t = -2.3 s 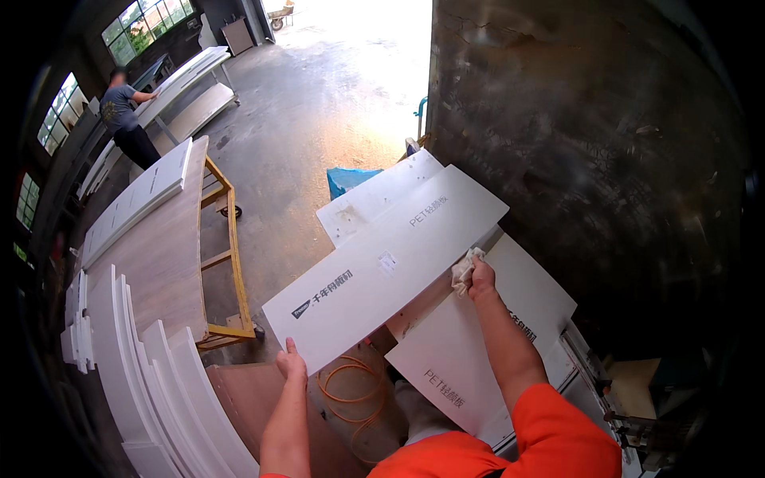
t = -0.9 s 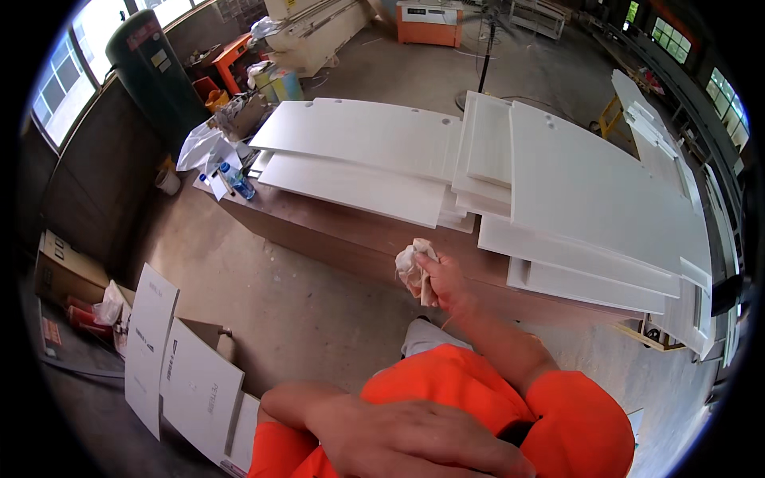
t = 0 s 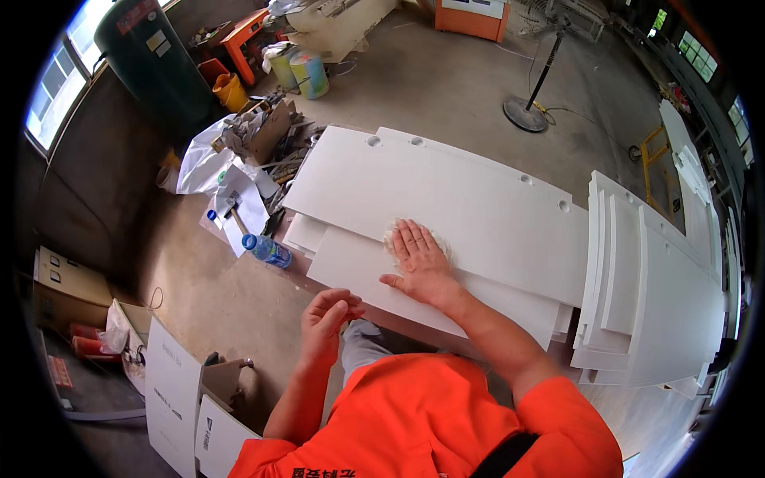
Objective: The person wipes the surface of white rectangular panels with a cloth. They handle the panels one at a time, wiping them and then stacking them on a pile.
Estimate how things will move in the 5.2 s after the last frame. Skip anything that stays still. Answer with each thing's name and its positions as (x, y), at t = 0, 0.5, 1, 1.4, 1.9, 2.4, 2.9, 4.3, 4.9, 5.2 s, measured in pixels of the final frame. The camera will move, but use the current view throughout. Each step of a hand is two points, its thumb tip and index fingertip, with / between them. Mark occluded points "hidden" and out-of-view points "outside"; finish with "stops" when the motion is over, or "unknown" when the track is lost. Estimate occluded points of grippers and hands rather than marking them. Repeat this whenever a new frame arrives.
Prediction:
white wiping cloth: (416, 246) (316, 181) (457, 157) (371, 148) (438, 156) (255, 224) (272, 213) (338, 136) (491, 185) (580, 224)
left hand: (342, 304)/(347, 294) (285, 215)/(284, 204) (305, 186)/(302, 206) (303, 196)/(295, 190) (300, 193)/(292, 181) (285, 286)/(291, 288) (267, 291)/(273, 291) (283, 277)/(266, 269) (304, 190)/(291, 172) (307, 173)/(290, 168)
right hand: (382, 276)/(396, 229) (289, 199)/(306, 168) (441, 167)/(469, 153) (346, 162)/(367, 136) (415, 163)/(438, 147) (247, 238)/(251, 229) (260, 206)/(269, 217) (301, 154)/(323, 130) (473, 189)/(506, 177) (563, 211)/(589, 219)

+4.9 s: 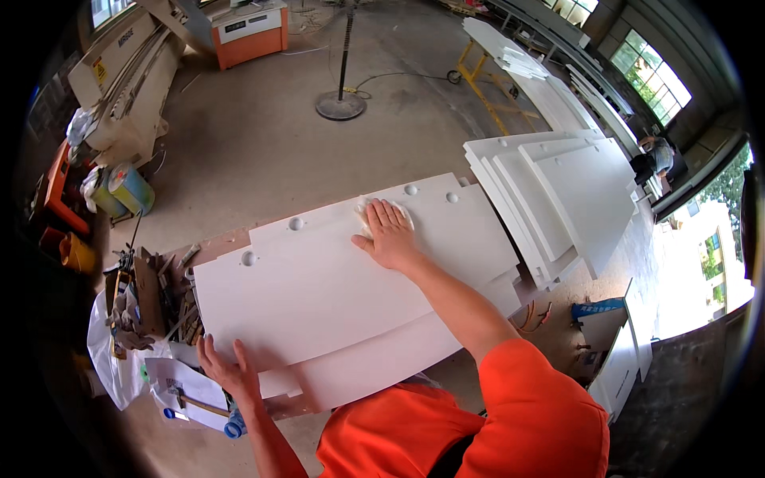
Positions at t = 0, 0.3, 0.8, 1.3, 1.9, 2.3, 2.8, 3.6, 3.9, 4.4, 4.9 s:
white rectangular panel with hinge holes and logo: (356, 290) (356, 290) (356, 290) (356, 290) (356, 290) (354, 286) (363, 336) (340, 289) stops
white wiping cloth: (384, 215) (473, 192) (470, 193) (297, 301) (470, 266) (511, 270) (542, 344) (428, 231) (250, 250) (225, 344) (490, 292)
left hand: (233, 344)/(208, 336) (217, 320)/(196, 323) (213, 320)/(197, 321) (211, 320)/(193, 323) (202, 318)/(193, 321) (204, 312)/(199, 327) (148, 325)/(159, 321) (183, 311)/(194, 321) (166, 341)/(201, 347) (152, 335)/(183, 339) (186, 308)/(188, 324)
right hand: (372, 230)/(391, 199) (454, 192)/(478, 182) (461, 196)/(482, 188) (290, 340)/(282, 297) (434, 282)/(458, 255) (487, 275)/(512, 263) (547, 326)/(542, 324) (397, 248)/(410, 220) (230, 290)/(233, 245) (227, 391)/(210, 352) (449, 306)/(477, 278)

